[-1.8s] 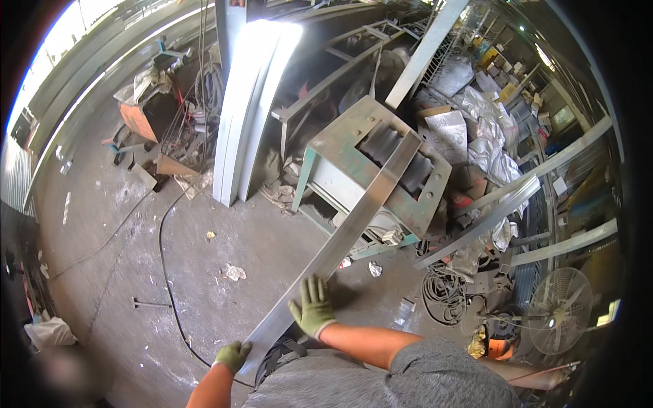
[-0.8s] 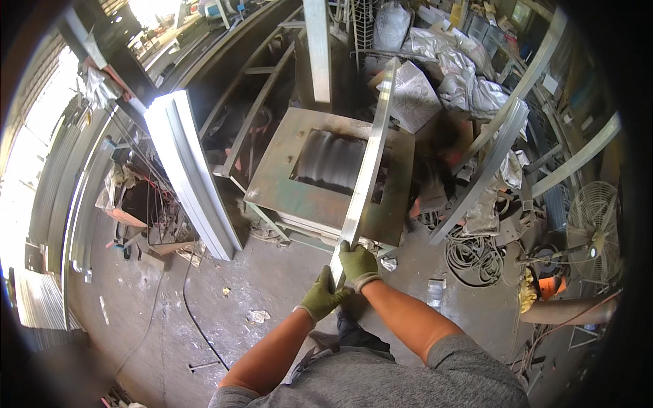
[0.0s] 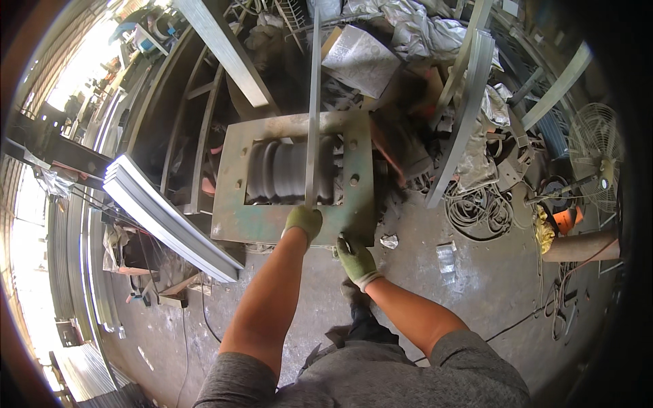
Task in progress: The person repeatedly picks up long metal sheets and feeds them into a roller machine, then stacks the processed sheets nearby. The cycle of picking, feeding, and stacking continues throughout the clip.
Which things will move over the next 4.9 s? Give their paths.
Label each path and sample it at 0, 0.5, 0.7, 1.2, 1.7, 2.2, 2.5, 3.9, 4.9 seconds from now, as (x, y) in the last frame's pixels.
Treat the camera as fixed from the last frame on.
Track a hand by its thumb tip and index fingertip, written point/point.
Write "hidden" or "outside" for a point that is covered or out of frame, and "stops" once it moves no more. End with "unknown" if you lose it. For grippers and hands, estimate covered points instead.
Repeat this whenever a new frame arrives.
long flat silver metal strip: (313, 128) (317, 135) (317, 154) (317, 231) (318, 279) (314, 290) (300, 265) (295, 272) (310, 304)
left hand: (314, 211)/(311, 219) (321, 246)/(313, 250) (321, 274)/(317, 274) (324, 348)/(320, 344) (313, 394)/(310, 389) outside/(308, 404) (312, 387)/(304, 376) (291, 355)/(295, 359) (299, 401)/(304, 404)
right hand: (338, 242)/(340, 236) (350, 231)/(352, 224) (334, 220)/(339, 206) (296, 229)/(299, 219) (299, 323)/(305, 320) (299, 368)/(298, 359) (276, 298)/(288, 295) (268, 255)/(282, 256) (282, 341)/(290, 340)

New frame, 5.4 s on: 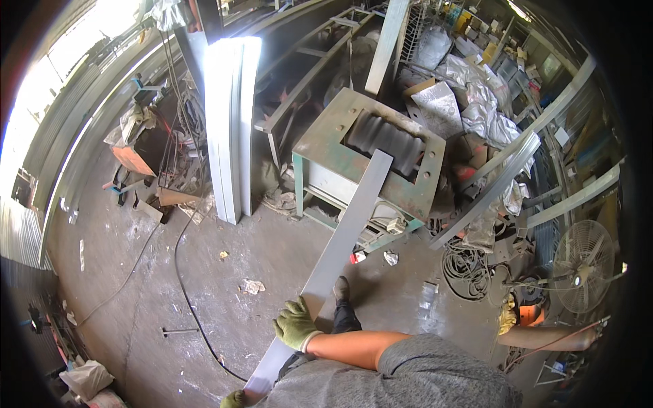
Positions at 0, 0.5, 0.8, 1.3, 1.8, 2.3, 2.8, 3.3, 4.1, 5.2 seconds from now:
long flat silver metal strip: (323, 278) (353, 221) (370, 179) (395, 131) (402, 116) (397, 125) (396, 136) (387, 156) (387, 145) (372, 187)
left hand: (241, 386)/(243, 390) (284, 339)/(274, 343) (319, 283)/(303, 289) (368, 196)/(351, 206) (379, 168)/(363, 177) (380, 183)/(363, 194) (388, 167)/(374, 179) (366, 209)/(352, 220) (362, 212)/(344, 224) (335, 278)/(319, 286)
right hand: (275, 323)/(282, 323) (318, 241)/(326, 244) (348, 181)/(351, 174) (373, 182)/(374, 172) (386, 153)/(386, 148) (386, 142)/(389, 138) (394, 135)/(398, 135) (379, 167)/(383, 162) (382, 146)/(384, 143) (369, 187)/(375, 171)

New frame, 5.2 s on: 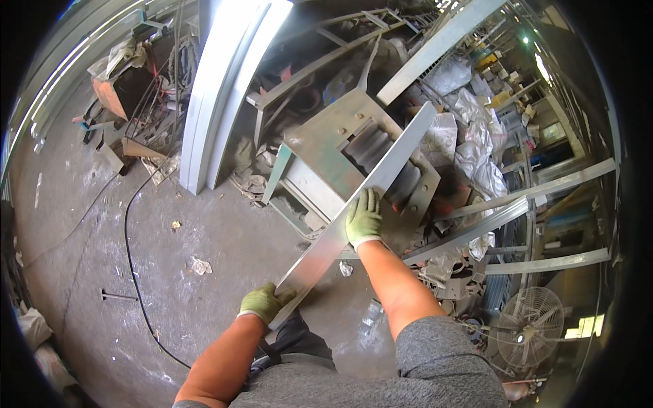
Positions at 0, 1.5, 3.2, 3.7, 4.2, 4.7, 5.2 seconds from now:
long flat silver metal strip: (357, 207) (304, 229) (315, 259) (365, 216) (353, 243) (323, 270) (328, 257)
left hand: (295, 294)/(274, 295) (169, 363)/(157, 367) (200, 355)/(197, 346) (276, 315)/(271, 312) (252, 344)/(249, 337) (228, 370)/(222, 362) (234, 357)/(230, 347)
right hand: (353, 204)/(364, 189) (308, 277)/(296, 259) (312, 269)/(302, 263) (373, 209)/(366, 207) (354, 243)/(347, 240) (317, 276)/(311, 275) (325, 261)/(316, 250)

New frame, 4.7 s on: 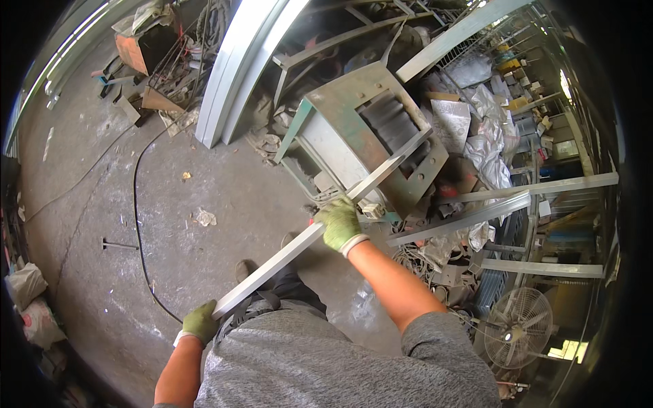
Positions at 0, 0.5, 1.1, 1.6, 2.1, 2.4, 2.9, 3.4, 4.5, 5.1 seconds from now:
long flat silver metal strip: (329, 219) (335, 208) (358, 174) (349, 186) (322, 208) (306, 218) (323, 200) (314, 215) (341, 182) (318, 214)
left hand: (221, 315)/(216, 307) (229, 303)/(226, 292) (295, 236)/(277, 244) (273, 244)/(265, 254) (227, 275)/(225, 285) (205, 291)/(204, 300) (222, 277)/(219, 282) (210, 297)/(206, 303) (245, 284)/(251, 269) (215, 321)/(216, 305)
right hand: (322, 223)/(317, 222) (332, 210)/(324, 198) (360, 141)/(363, 147) (349, 156)/(352, 160) (311, 187)/(317, 190) (284, 209)/(290, 211) (307, 190)/(311, 195) (283, 218)/(289, 219) (298, 183)/(310, 194) (257, 237)/(272, 247)

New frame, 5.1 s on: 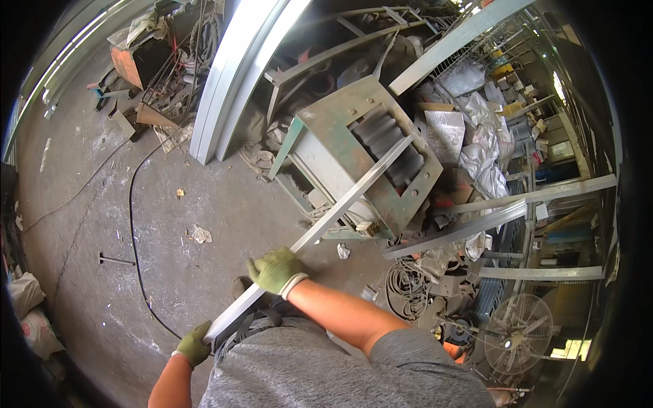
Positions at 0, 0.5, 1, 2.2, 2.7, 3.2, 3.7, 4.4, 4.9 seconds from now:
long flat silver metal strip: (311, 235) (349, 194) (347, 199) (316, 224) (296, 243) (281, 255) (303, 237) (346, 178) (341, 177)
left hand: (212, 339)/(212, 324) (254, 291)/(253, 275) (243, 308)/(236, 297) (235, 294)/(231, 297) (215, 312)/(212, 314) (193, 329)/(191, 331) (183, 321)/(176, 318) (262, 253)/(239, 206) (288, 212)/(277, 174)
right hand: (250, 259)/(265, 268) (312, 195)/(323, 207) (289, 220)/(295, 221) (292, 215)/(301, 222) (267, 238)/(277, 244) (240, 259)/(248, 261) (366, 193)/(346, 182) (308, 194)/(302, 191) (369, 178)/(369, 171)

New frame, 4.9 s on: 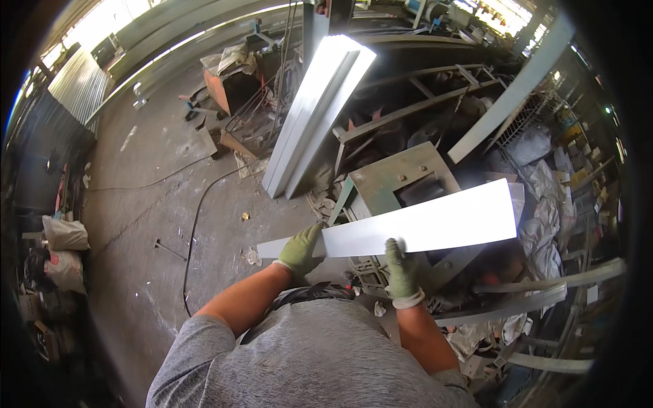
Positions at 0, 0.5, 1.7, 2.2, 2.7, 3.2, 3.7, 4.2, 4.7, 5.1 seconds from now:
long flat silver metal strip: (357, 238) (338, 173) (323, 119) (334, 114) (339, 116) (327, 118) stops
left hand: (321, 258)/(320, 223) (320, 204)/(317, 174) (258, 236)/(254, 234) (253, 237)/(250, 236) (254, 235)/(252, 236) (253, 229)/(251, 230) (273, 221)/(271, 222) (291, 244)/(287, 239) (304, 253)/(297, 249) (316, 283)/(306, 279)
right hand: (385, 244)/(389, 237) (382, 157)/(380, 164) (351, 108)/(355, 113) (353, 106)/(359, 121) (352, 110)/(356, 118) (322, 149)/(325, 149) (343, 220)/(348, 213) (401, 332)/(397, 331) (441, 342)/(444, 355) (507, 307)/(513, 322)

